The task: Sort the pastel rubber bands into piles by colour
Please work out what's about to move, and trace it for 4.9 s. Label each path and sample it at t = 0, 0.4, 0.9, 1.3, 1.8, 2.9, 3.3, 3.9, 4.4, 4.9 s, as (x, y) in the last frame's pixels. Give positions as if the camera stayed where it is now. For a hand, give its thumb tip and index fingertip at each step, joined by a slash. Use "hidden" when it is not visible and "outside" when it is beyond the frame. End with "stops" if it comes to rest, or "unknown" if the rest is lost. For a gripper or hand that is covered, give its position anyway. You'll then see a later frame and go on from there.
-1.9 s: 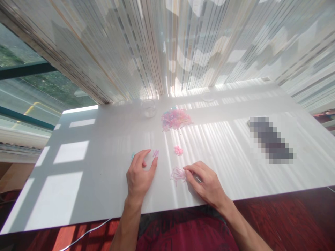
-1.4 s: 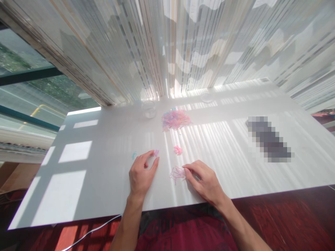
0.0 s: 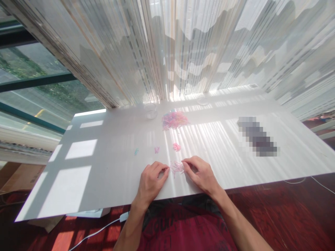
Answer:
purple rubber band: hidden (173, 169) (176, 169) (178, 169) (177, 167) (155, 152) hidden hidden hidden hidden
left hand: (167, 169)/(168, 172) (168, 172)/(171, 172) (172, 172)/(173, 171) (173, 170)/(173, 169) (172, 169)/(174, 167) (153, 153)/(152, 152) (138, 155)/(135, 154) (168, 158)/(168, 156) (174, 152)/(175, 154) (158, 157)/(159, 159)
right hand: (184, 164)/(182, 166) (183, 170)/(179, 166) (182, 171)/(177, 171) (184, 170)/(180, 169) (184, 169)/(181, 167) (184, 166)/(180, 166) (184, 166)/(180, 167) (184, 165)/(180, 163) (185, 165)/(180, 165) (187, 156)/(183, 152)

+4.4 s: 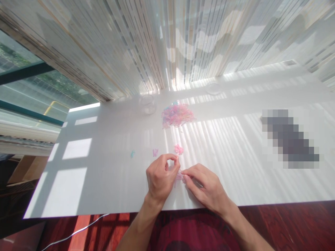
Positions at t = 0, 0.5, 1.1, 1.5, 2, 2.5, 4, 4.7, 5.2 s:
left hand: (174, 158)/(175, 161) (156, 164)/(156, 166) (148, 159)/(150, 158) (147, 155)/(149, 150) (150, 154)/(150, 151) (147, 152)/(149, 150) (146, 154)/(148, 152) (149, 156)/(149, 155) (153, 159)/(153, 157)
right hand: (186, 176)/(181, 176) (190, 165)/(184, 160) (189, 162)/(185, 160) (190, 164)/(186, 161) (189, 160)/(184, 158) (188, 159)/(184, 159) (190, 162)/(185, 160) (190, 162)/(185, 160) (189, 159)/(184, 159)

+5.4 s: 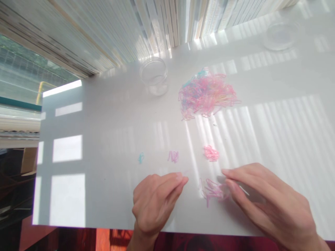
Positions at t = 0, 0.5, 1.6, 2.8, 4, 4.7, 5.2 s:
left hand: (180, 178)/(180, 180) (178, 180)/(178, 183) (169, 167)/(171, 162) (172, 169)/(176, 164) (167, 171)/(166, 170) (203, 197)/(205, 193) (205, 200)/(207, 199)
right hand: (230, 181)/(222, 176) (200, 182)/(193, 186) (188, 166)/(182, 167) (188, 168)/(179, 164) (196, 166)/(191, 165) (223, 198)/(219, 192) (239, 204)/(233, 205)

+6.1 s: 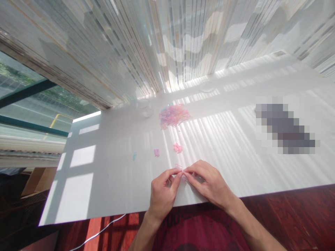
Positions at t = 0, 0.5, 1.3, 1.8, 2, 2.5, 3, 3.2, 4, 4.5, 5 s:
purple rubber band: (183, 172) (182, 173) (155, 153) (153, 153) (154, 153) (153, 154) (153, 154) (153, 154) hidden hidden hidden
left hand: (180, 174)/(181, 173) (178, 176)/(179, 173) (154, 156)/(153, 153) (149, 158)/(147, 153) (151, 157)/(150, 154) (151, 155)/(148, 152) (150, 158)/(148, 155) (147, 157)/(146, 154) (161, 152)/(155, 146) (156, 155)/(154, 149) (173, 173)/(174, 169)

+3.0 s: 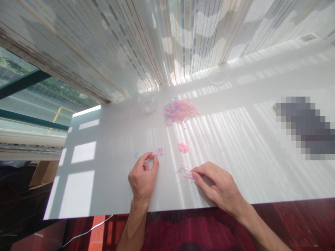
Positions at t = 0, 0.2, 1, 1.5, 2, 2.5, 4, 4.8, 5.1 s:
pale yellow rubber band: hidden hidden hidden hidden hidden hidden (174, 188) (223, 141) (227, 140)
left hand: (153, 157)/(151, 154) (150, 156)/(149, 153) (165, 151)/(159, 144) (159, 154)/(158, 148) (178, 175)/(179, 170) (171, 175)/(176, 174) (171, 191)/(174, 190) (168, 190)/(170, 188) (168, 190)/(170, 188)
right hand: (195, 174)/(193, 176) (195, 174)/(193, 176) (195, 174)/(193, 177) (196, 174)/(193, 177) (197, 174)/(191, 174) (193, 175)/(192, 177) (178, 194)/(172, 195) (231, 142)/(228, 141) (231, 142)/(228, 141)

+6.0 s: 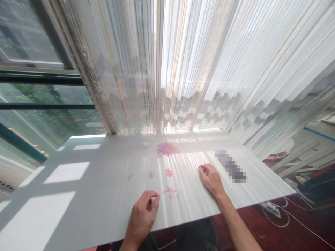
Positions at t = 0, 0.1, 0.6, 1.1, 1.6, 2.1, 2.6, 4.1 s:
pink rubber band: hidden hidden hidden hidden (169, 160) (169, 166) stops
left hand: (159, 196)/(159, 199) (159, 197)/(159, 199) (159, 194)/(161, 193) (161, 186)/(162, 189) (167, 162)/(168, 163) (166, 168)/(168, 167) (166, 169)/(168, 169) (162, 170)/(165, 171)
right hand: (199, 166)/(198, 169) (199, 167)/(198, 169) (199, 169)/(198, 171) (197, 172)/(195, 174) (171, 160)/(171, 162) (173, 167)/(171, 165) (174, 166)/(172, 167) (173, 167)/(171, 168)

